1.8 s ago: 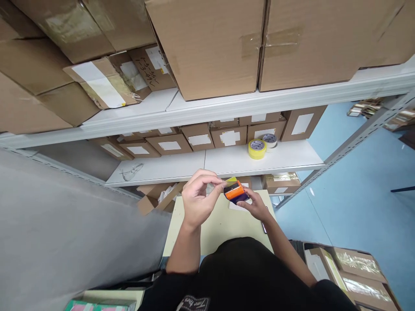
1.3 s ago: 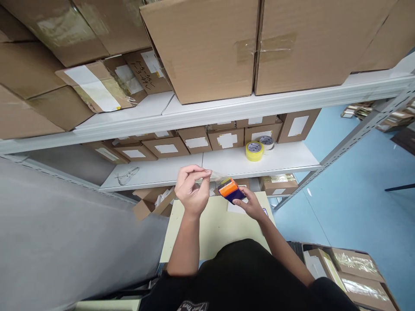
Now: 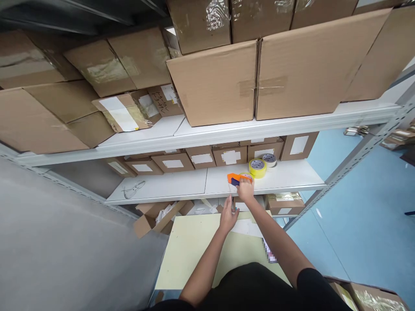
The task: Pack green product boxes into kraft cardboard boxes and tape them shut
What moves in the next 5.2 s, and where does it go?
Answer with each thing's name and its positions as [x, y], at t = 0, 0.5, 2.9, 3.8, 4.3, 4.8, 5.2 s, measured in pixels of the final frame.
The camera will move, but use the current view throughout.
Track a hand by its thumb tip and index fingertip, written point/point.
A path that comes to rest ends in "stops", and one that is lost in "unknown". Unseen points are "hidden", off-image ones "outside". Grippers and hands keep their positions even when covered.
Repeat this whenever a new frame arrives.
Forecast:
green product box: hidden hidden outside outside outside [193, 244] [201, 248]
right hand: [238, 185]/[240, 179] [239, 186]/[240, 178] outside outside outside [194, 260]/[195, 253] [201, 247]/[204, 244]

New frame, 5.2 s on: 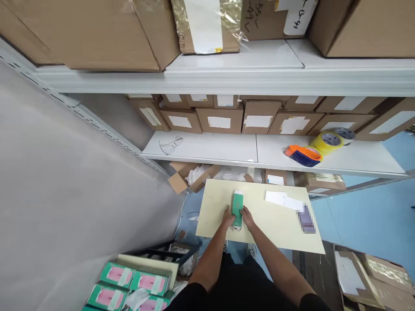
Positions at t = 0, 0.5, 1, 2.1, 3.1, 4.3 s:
green product box: [237, 208] [233, 202] [237, 215] [226, 208] hidden [215, 225]
left hand: [236, 215]/[233, 207] [230, 216]/[232, 206] [235, 217]/[237, 205] [225, 212]/[227, 199] unknown
right hand: [239, 208]/[239, 205] [230, 205]/[236, 196] [235, 222]/[240, 208] [227, 210]/[230, 203] [235, 201]/[243, 198] [223, 218]/[237, 188]

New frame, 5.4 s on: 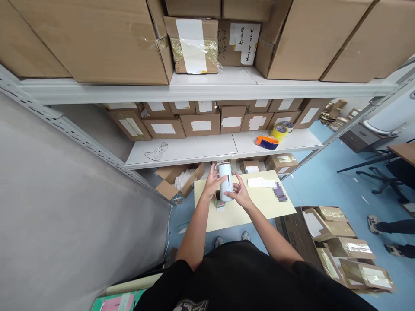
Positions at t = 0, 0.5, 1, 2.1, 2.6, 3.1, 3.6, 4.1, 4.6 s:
orange and blue tape dispenser: [267, 143] [267, 143] [267, 143] [267, 143] [267, 143] [267, 143] [267, 143] [264, 141] [268, 166]
green product box: [219, 201] [219, 201] [221, 199] [220, 199] [206, 188] stops
pale blue tumbler: [226, 182] [219, 184] [220, 193] hidden hidden hidden hidden hidden hidden
left hand: [226, 176]/[214, 163] [221, 180]/[216, 170] [221, 195]/[219, 185] [219, 197]/[214, 192] [205, 186]/[202, 183] unknown
right hand: [226, 193]/[235, 173] [228, 194]/[233, 181] [225, 193]/[227, 196] [224, 195]/[226, 196] [208, 185]/[208, 185] [221, 181]/[222, 177] [267, 154]/[268, 147] [267, 147]/[265, 142] [269, 173]/[266, 169]

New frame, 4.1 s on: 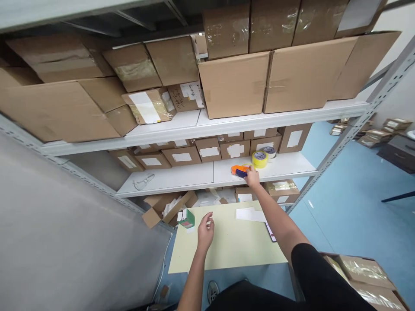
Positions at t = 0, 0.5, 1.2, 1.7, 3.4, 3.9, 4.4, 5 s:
orange and blue tape dispenser: [241, 171] [239, 199] [257, 239] [261, 241] stops
left hand: [213, 220]/[212, 214] [210, 212]/[209, 206] [214, 231]/[214, 225] [195, 265]/[194, 254] unknown
right hand: [245, 177]/[245, 171] [244, 208]/[241, 203] [260, 244]/[257, 241] [230, 243]/[230, 232] unknown

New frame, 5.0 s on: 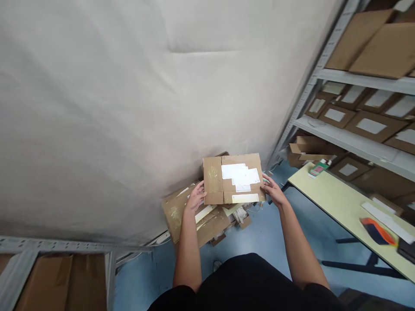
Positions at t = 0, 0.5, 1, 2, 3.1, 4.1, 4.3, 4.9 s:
kraft cardboard box with white labels: [233, 179] [312, 180] [344, 182] [340, 182] [353, 180] [352, 176] [349, 179] [351, 180]
left hand: [207, 193]/[204, 181] [281, 181]/[275, 167] [317, 171]/[313, 165] [318, 179]/[319, 176] [335, 178]/[339, 177] [346, 172]/[344, 168] [342, 168]/[340, 163] [338, 171]/[339, 167]
right hand: [260, 186]/[260, 175] [349, 204]/[346, 189] [378, 210]/[379, 201] [357, 187]/[357, 190] [367, 186]/[368, 185] [361, 184]/[362, 178] [360, 181]/[359, 176] [373, 188]/[371, 191]

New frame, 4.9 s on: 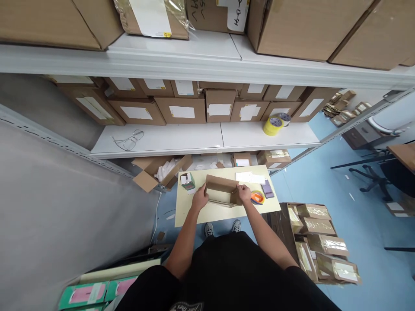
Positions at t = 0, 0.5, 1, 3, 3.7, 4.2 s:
orange and blue tape dispenser: [257, 198] [257, 198] [257, 198] hidden [245, 195] [245, 195]
kraft cardboard box with white labels: [222, 191] [219, 192] [220, 192] [241, 202] [246, 203] [253, 207]
left hand: [209, 192]/[207, 182] [215, 201]/[210, 192] [214, 191]/[206, 177] [217, 201]/[212, 197] [224, 193]/[216, 189] [239, 204]/[237, 195]
right hand: [238, 184]/[239, 190] [233, 189]/[233, 190] [235, 197]/[238, 190] unknown

